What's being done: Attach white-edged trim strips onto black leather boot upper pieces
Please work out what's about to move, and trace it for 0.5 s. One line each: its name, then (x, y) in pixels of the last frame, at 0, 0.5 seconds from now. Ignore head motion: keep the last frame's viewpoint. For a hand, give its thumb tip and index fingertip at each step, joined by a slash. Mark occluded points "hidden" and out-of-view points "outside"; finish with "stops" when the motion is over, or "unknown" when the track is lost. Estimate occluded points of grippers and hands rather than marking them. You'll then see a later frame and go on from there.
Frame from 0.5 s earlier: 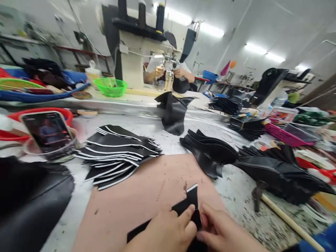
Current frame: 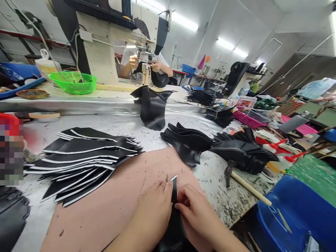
black leather boot upper with white-edged trim: (173, 218) (164, 209)
left hand: (165, 203)/(172, 185) (173, 184)/(169, 189)
right hand: (181, 204)/(180, 203) (173, 202)/(176, 207)

